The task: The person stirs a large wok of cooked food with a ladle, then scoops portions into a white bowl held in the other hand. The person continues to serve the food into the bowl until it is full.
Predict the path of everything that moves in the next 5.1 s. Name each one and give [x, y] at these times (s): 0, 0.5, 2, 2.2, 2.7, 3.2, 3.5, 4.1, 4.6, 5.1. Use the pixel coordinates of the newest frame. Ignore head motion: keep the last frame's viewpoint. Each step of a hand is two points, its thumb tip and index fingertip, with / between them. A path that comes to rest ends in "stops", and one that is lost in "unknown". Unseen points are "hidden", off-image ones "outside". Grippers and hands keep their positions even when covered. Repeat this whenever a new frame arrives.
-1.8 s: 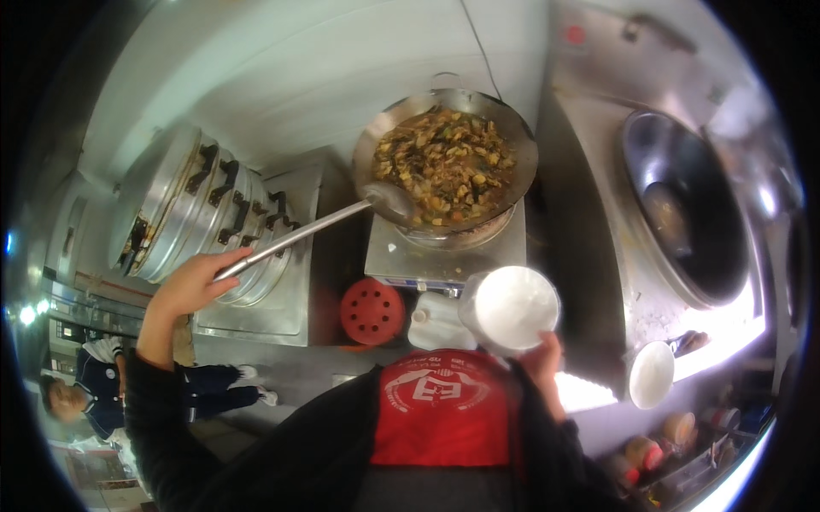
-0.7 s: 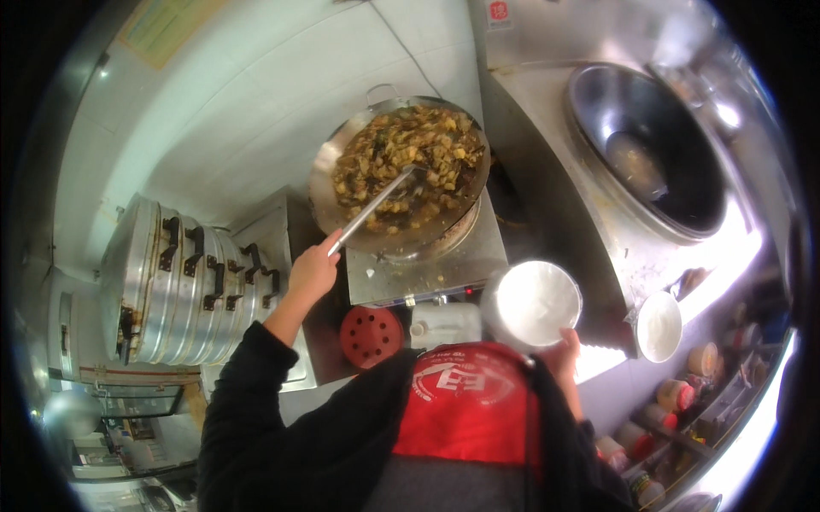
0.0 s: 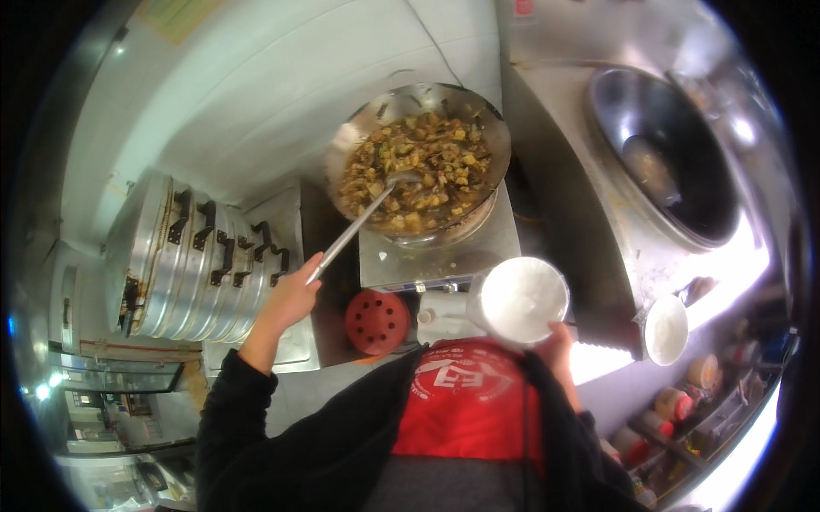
long steel ladle: [352, 230] [331, 201] [335, 219] [373, 243] [378, 241] [385, 245] [376, 247] [353, 251] [353, 236] [361, 239]
left hand: [318, 282]/[319, 253] [313, 258]/[310, 234] [296, 310]/[296, 283] [323, 322]/[329, 299] [330, 309]/[336, 287] [365, 285]/[369, 280] [353, 284]/[355, 282] [337, 295]/[346, 280] [351, 290]/[343, 268] [361, 296]/[351, 269]

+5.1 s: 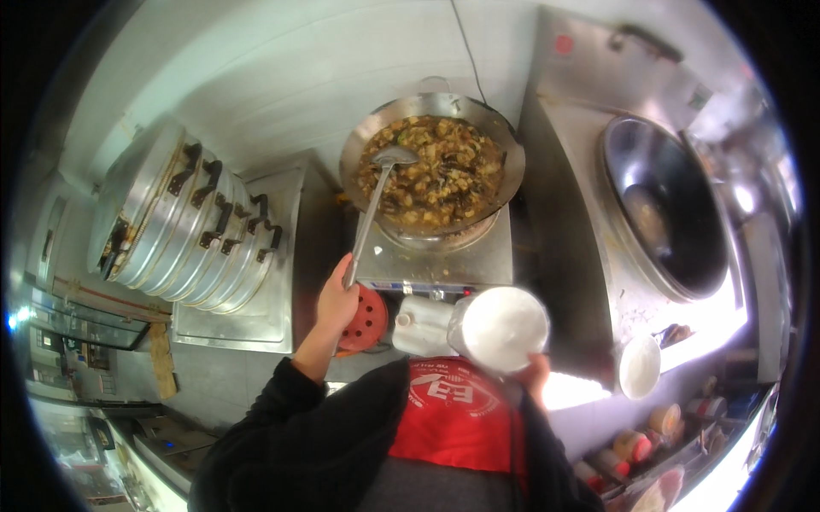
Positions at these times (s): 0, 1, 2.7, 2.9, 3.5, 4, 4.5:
long steel ladle: [365, 228] [374, 219] [407, 188] [399, 192] [390, 207] [388, 218] [400, 215]
plastic-lined white bowl: [502, 330] [501, 325] [502, 328] [504, 329] [517, 344] [512, 340] [506, 322]
left hand: [354, 284]/[349, 256] [371, 286]/[367, 274] [361, 265]/[358, 263] [365, 259]/[362, 257] [376, 256]/[373, 258] [375, 269]/[371, 257] [417, 290]/[426, 263]
right hand: [532, 353]/[518, 336] [530, 349]/[520, 330] [521, 354]/[524, 330] [524, 356]/[529, 334] [532, 374]/[540, 350] [530, 368]/[536, 343] [536, 352]/[523, 334]

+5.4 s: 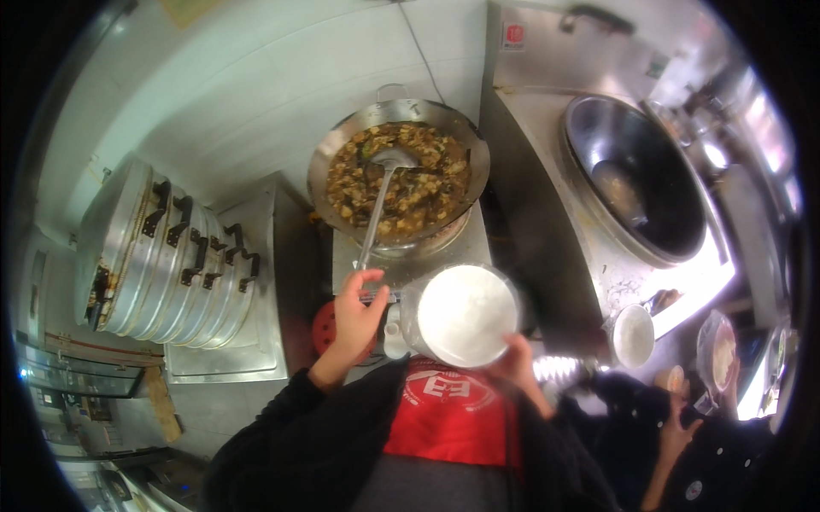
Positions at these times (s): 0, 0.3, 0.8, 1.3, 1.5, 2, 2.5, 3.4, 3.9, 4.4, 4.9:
long steel ladle: [372, 228] [373, 228] [370, 238] [370, 228] [367, 229] [358, 226] [366, 231] [370, 236] [372, 237] [367, 235] [319, 225]
plastic-lined white bowl: [465, 316] [468, 316] [470, 319] [462, 320] [469, 321] stops
left hand: [386, 294]/[380, 271] [377, 294]/[364, 263] [374, 297]/[358, 265] [362, 292]/[354, 262] [357, 282]/[351, 256] [352, 283]/[346, 257] [363, 287]/[351, 268] [368, 295]/[353, 268] [370, 295]/[356, 278] [361, 290]/[349, 261] [276, 310]/[271, 278]
right hand: [505, 335]/[485, 320] [507, 336]/[487, 322] [509, 337]/[489, 322] [499, 340]/[491, 316] [504, 340]/[496, 317] [511, 345]/[501, 325] [513, 347]/[500, 333] [511, 338]/[492, 324] stops

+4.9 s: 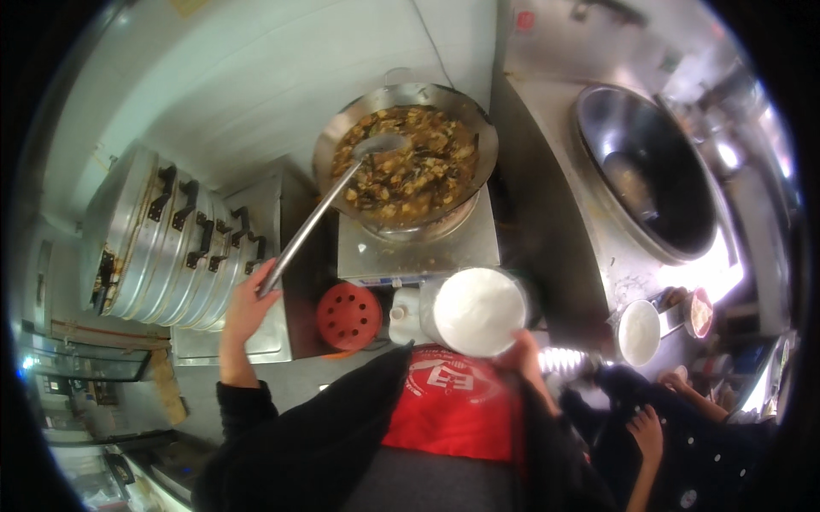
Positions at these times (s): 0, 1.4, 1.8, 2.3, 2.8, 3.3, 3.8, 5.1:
long steel ladle: [323, 207] [324, 217] [352, 184] [334, 191] [322, 195] [352, 153] [361, 204] [351, 194]
plastic-lined white bowl: [478, 311] [499, 295] [496, 294] [484, 295] [487, 298] [506, 309] [488, 298] [492, 307]
left hand: [278, 292]/[274, 261] [280, 257]/[286, 227] [329, 219]/[330, 194] [303, 228]/[307, 201] [275, 257]/[275, 229] [335, 185]/[337, 173] [305, 249]/[311, 219] [324, 225]/[325, 203]
right hand: [513, 331]/[497, 318] [531, 313]/[517, 301] [528, 313]/[514, 301] [517, 312]/[503, 300] [518, 317]/[504, 303] [533, 332]/[524, 317] [520, 320]/[507, 305] [522, 330]/[511, 313]

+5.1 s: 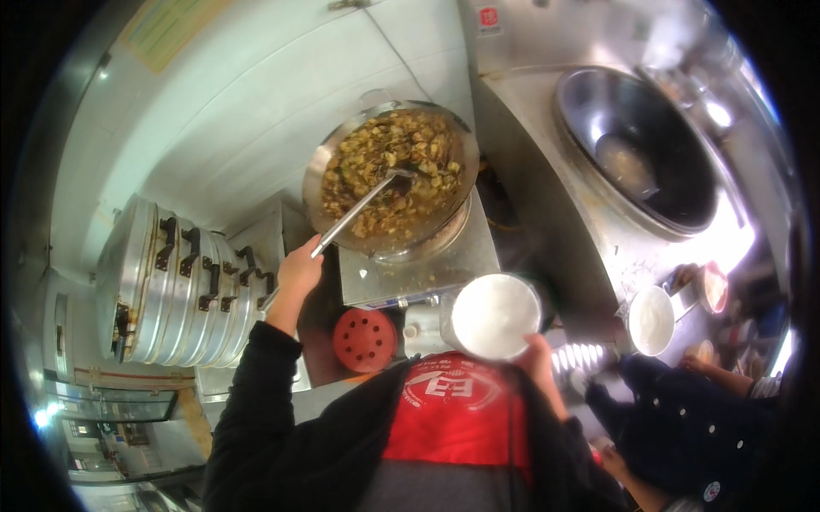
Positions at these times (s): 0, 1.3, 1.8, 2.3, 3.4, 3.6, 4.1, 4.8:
long steel ladle: [341, 224] [306, 231] [330, 273] [311, 221] [316, 238] [284, 229] [354, 191] [294, 246]
plastic-lined white bowl: [495, 316] [510, 320] [506, 319] [507, 318] [471, 311] [480, 308] stops
left hand: [320, 258]/[318, 236] [299, 270]/[293, 252] [327, 315]/[318, 294] [313, 247]/[313, 241] [271, 286]/[279, 253] [255, 278]/[256, 246] [336, 223]/[340, 196] [256, 325]/[253, 294]
right hand: [526, 336]/[515, 320] [541, 341]/[528, 326] [538, 338]/[525, 324] [539, 339]/[526, 322] [506, 322]/[495, 306] [513, 321]/[501, 306] stops

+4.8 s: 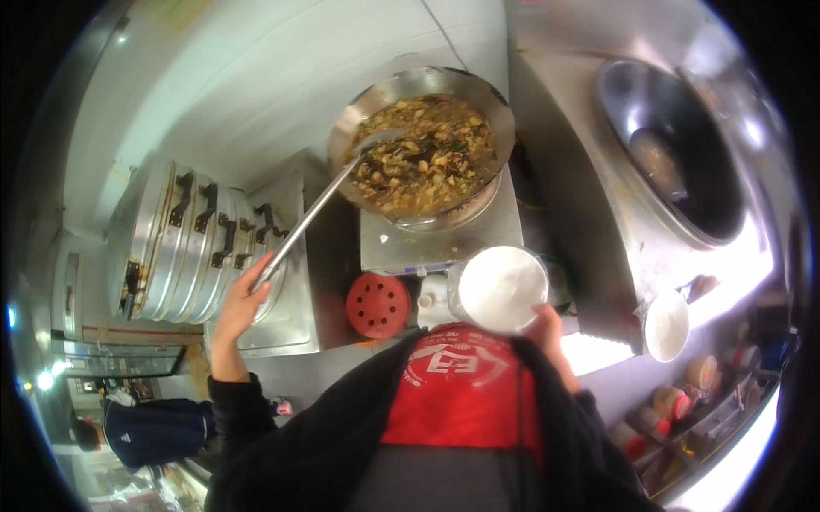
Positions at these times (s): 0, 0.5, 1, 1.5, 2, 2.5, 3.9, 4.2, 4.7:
long steel ladle: [316, 206] [323, 214] [376, 201] [375, 201] [372, 210] stops
plastic-lined white bowl: [502, 291] [484, 293] [503, 302] [511, 309] [502, 302] [509, 302] [467, 294] [457, 294] [454, 291]
left hand: [271, 286]/[270, 254] [292, 290]/[287, 261] [362, 251]/[356, 223] [371, 256]/[369, 234] [436, 328]/[444, 319] [451, 325]/[458, 313] [428, 294]/[444, 286] [425, 297]/[442, 289] [423, 295]/[437, 288]
right hand: [535, 305]/[520, 293] [520, 304]/[508, 290] [537, 321]/[522, 302] [541, 331]/[526, 314] [534, 321]/[522, 306] [536, 326]/[526, 305] unknown

